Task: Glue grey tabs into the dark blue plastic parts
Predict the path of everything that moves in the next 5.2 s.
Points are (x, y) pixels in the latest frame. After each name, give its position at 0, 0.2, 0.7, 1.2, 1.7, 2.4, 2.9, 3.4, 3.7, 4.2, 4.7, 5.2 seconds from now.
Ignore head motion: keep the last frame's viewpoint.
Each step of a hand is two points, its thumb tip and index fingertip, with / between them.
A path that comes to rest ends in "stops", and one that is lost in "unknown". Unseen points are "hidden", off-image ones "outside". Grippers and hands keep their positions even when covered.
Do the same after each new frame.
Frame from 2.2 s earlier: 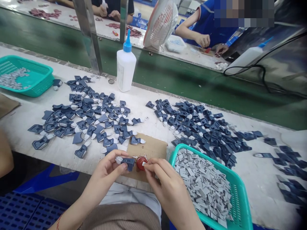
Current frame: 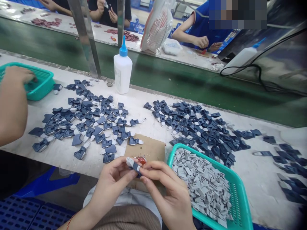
dark blue plastic part: (135, 167) (136, 165) (137, 167) (118, 142) hidden hidden hidden hidden hidden hidden hidden hidden
dark blue plastic part: (148, 106) (148, 106) (148, 106) (148, 106) (148, 106) (147, 107) (144, 143) (129, 161) (133, 167) stops
small grey tab: hidden hidden hidden hidden hidden (179, 168) (175, 172) (171, 168) (144, 163) (141, 165) (141, 163) (146, 165)
left hand: (139, 168)/(141, 162) (139, 169)/(141, 158) (143, 169)/(144, 155) (117, 149)/(122, 132) (130, 135)/(133, 125) (149, 110)/(151, 107) (154, 147)/(150, 139) (130, 161)/(129, 158) (131, 168)/(132, 164) (132, 168)/(132, 165) (131, 167)/(131, 163) (133, 168)/(133, 164)
right hand: (146, 175)/(139, 174) (147, 184)/(139, 171) (158, 182)/(145, 172) (185, 160)/(177, 155) (182, 159)/(179, 156) (185, 173)/(180, 169) (176, 177)/(170, 171) (175, 175)/(170, 167) (149, 166)/(143, 162) (145, 166)/(140, 168) (146, 165)/(141, 169) (150, 166)/(144, 166)

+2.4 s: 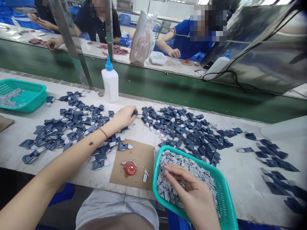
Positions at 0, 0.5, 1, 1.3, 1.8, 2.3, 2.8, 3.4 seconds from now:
dark blue plastic part: (135, 113) (129, 146) (117, 164) (121, 170) (121, 171) (121, 171) (121, 171) (131, 171)
small grey tab: (163, 168) (159, 172) (155, 168) (130, 165) (128, 168) (128, 166) (131, 167) (134, 173)
left hand: (137, 116)/(138, 113) (135, 149)/(134, 142) (116, 164)/(116, 162) (118, 171)/(119, 167) (119, 171)/(119, 169) (118, 170)/(119, 167) (119, 171)/(120, 167) (131, 175)/(130, 169)
right hand: (167, 172)/(164, 169) (159, 176)/(155, 171) (157, 174)/(154, 167) (135, 168)/(129, 165) (131, 169)/(127, 171) (132, 168)/(128, 172) (134, 167)/(130, 168) (136, 174)/(133, 172)

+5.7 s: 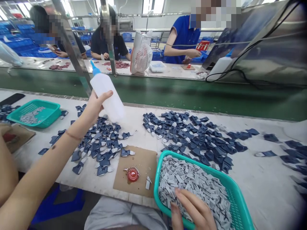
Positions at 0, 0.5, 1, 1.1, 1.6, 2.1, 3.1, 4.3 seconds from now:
white glue bottle with blue nozzle: (108, 97) (146, 191) (185, 164) (181, 160) (169, 158) (174, 154) (164, 150) (116, 100)
left hand: (112, 92)/(109, 87) (135, 190)/(159, 176) (117, 195)/(122, 198) (111, 185)/(115, 189) (106, 178)/(111, 180) (107, 176)/(112, 179) (144, 166)/(143, 130) (121, 103)/(107, 86)

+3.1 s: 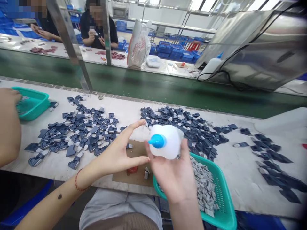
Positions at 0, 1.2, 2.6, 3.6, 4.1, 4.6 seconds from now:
white glue bottle with blue nozzle: (166, 142) (114, 91) stops
dark blue plastic part: hidden hidden (122, 143) (114, 166) (115, 166) (117, 167)
small grey tab: hidden hidden (172, 176) (155, 169) (144, 165) (131, 163)
left hand: (148, 157)/(148, 122) (120, 95)/(105, 75) (131, 139)/(125, 139) (113, 159)/(118, 158) (117, 164)/(119, 161) (118, 167)/(119, 164)
right hand: (185, 134)/(163, 129) (166, 172)/(162, 173) (173, 176)/(169, 175) (155, 172)/(155, 172) (148, 168)/(145, 166) (134, 165)/(130, 165)

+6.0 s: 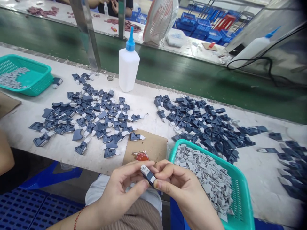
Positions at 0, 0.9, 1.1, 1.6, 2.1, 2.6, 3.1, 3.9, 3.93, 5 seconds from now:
dark blue plastic part: (149, 176) (85, 149) (95, 145) (82, 146) stops
dark blue plastic part: (161, 114) (161, 114) (161, 114) (161, 114) (161, 115) (161, 115) (135, 144) (134, 156) (135, 157) (144, 168)
small grey tab: hidden hidden hidden (178, 166) (177, 165) (159, 164) (145, 161) (147, 161) (149, 160) (147, 173)
left hand: (150, 181)/(155, 165) (93, 148)/(92, 140) (99, 148)/(100, 140) (144, 133)/(151, 131) (162, 115)/(166, 119) (165, 118)/(168, 113) (137, 139)/(140, 134) (136, 156)/(131, 154) (136, 157)/(132, 154) (147, 175)/(147, 157)
right hand: (154, 179)/(158, 180) (184, 157)/(177, 155) (183, 155)/(177, 156) (183, 165)/(177, 170) (182, 168)/(175, 166) (164, 166)/(160, 165) (149, 162)/(144, 160) (150, 161)/(146, 161) (151, 161)/(147, 161) (149, 173)/(153, 175)

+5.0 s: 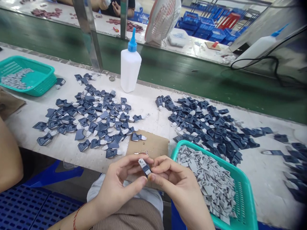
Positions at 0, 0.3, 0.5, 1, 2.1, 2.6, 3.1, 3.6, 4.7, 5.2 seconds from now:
dark blue plastic part: (145, 169) (138, 161) (112, 140) (103, 119) hidden hidden hidden hidden hidden hidden
small grey tab: (148, 173) (139, 167) (112, 144) hidden hidden hidden hidden hidden hidden hidden
dark blue plastic part: hidden hidden hidden hidden (157, 101) (140, 129) (131, 150) (137, 158) (146, 171) (148, 171)
small grey tab: hidden hidden hidden hidden (167, 169) (147, 160) (146, 161) (150, 158) (150, 174) (148, 177)
left hand: (148, 176)/(148, 158) (144, 165)/(143, 152) (117, 142)/(113, 128) (103, 126)/(105, 114) (153, 106)/(156, 104) (152, 135)/(140, 126) (131, 146)/(134, 141) (139, 160)/(133, 156) (148, 174)/(149, 166) (153, 184)/(156, 162)
right hand: (150, 173)/(154, 176) (162, 171)/(155, 171) (191, 159)/(185, 156) (186, 150)/(184, 150) (172, 171)/(170, 172) (150, 160)/(147, 164) (149, 159)/(148, 167) (152, 159)/(151, 162) (150, 175)/(154, 179) (152, 177)/(154, 182)

